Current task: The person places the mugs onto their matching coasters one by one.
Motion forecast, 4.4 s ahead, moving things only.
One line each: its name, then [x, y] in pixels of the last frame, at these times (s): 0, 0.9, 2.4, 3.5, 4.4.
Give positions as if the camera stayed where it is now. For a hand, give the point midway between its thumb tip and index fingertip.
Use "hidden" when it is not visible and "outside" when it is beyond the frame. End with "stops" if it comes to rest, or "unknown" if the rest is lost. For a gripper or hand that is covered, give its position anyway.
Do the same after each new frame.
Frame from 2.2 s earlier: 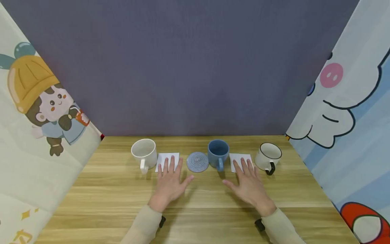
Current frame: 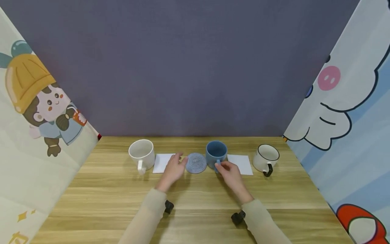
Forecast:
blue mug: [216, 154] [216, 154] [217, 151] [213, 148] [207, 151]
left hand: [186, 155] [189, 157] [188, 163] [193, 165] [195, 166]
right hand: [218, 166] [218, 165] [220, 161] [215, 160] [210, 163]

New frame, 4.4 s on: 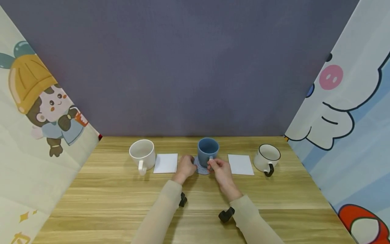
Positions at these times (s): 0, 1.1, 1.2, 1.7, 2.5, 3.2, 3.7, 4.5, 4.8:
right hand: [210, 163] [208, 166] [208, 167] [221, 170] [258, 165] [279, 164] [277, 166] [271, 167] [273, 167]

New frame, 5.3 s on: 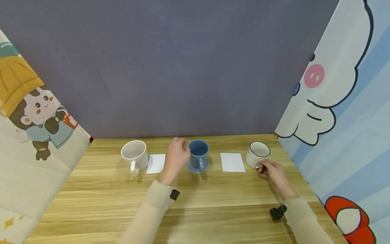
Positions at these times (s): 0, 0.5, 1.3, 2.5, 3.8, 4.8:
left hand: [188, 145] [202, 139] [227, 144] [230, 158] [225, 167] [225, 170]

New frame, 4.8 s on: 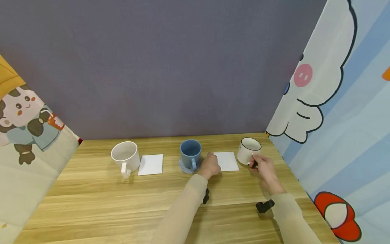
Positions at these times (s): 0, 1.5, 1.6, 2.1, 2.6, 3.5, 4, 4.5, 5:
white mug with black rim and handle: [249, 151] [238, 147] [237, 148] [233, 150] [230, 152] stops
left hand: [218, 169] [218, 169] [218, 169] [218, 169] [218, 169] [219, 166] [218, 168] [214, 169] [195, 163]
right hand: [255, 158] [244, 157] [243, 157] [238, 159] [236, 162] [232, 162] stops

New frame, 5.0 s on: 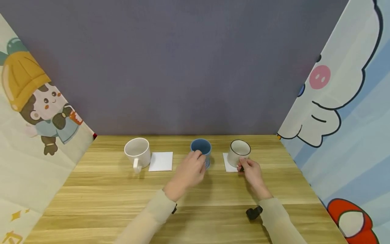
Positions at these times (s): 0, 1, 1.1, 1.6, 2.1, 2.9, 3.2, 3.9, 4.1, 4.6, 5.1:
left hand: [206, 162] [161, 159] [155, 160] [142, 162] stops
right hand: [242, 162] [245, 160] [245, 160] [245, 160] [245, 160] [249, 160] [242, 154] [210, 147] [203, 146] [190, 146] [181, 148]

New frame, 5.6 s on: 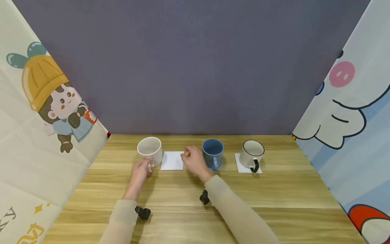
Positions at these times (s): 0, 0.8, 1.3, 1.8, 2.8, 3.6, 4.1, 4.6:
plain white mug: [150, 151] [150, 151] [150, 151] [150, 151] [150, 148] [156, 148] [161, 148] [164, 150]
left hand: [151, 163] [152, 162] [152, 162] [151, 162] [151, 160] [157, 159] [161, 160] [165, 161]
right hand: [183, 152] [181, 159] [183, 162] stops

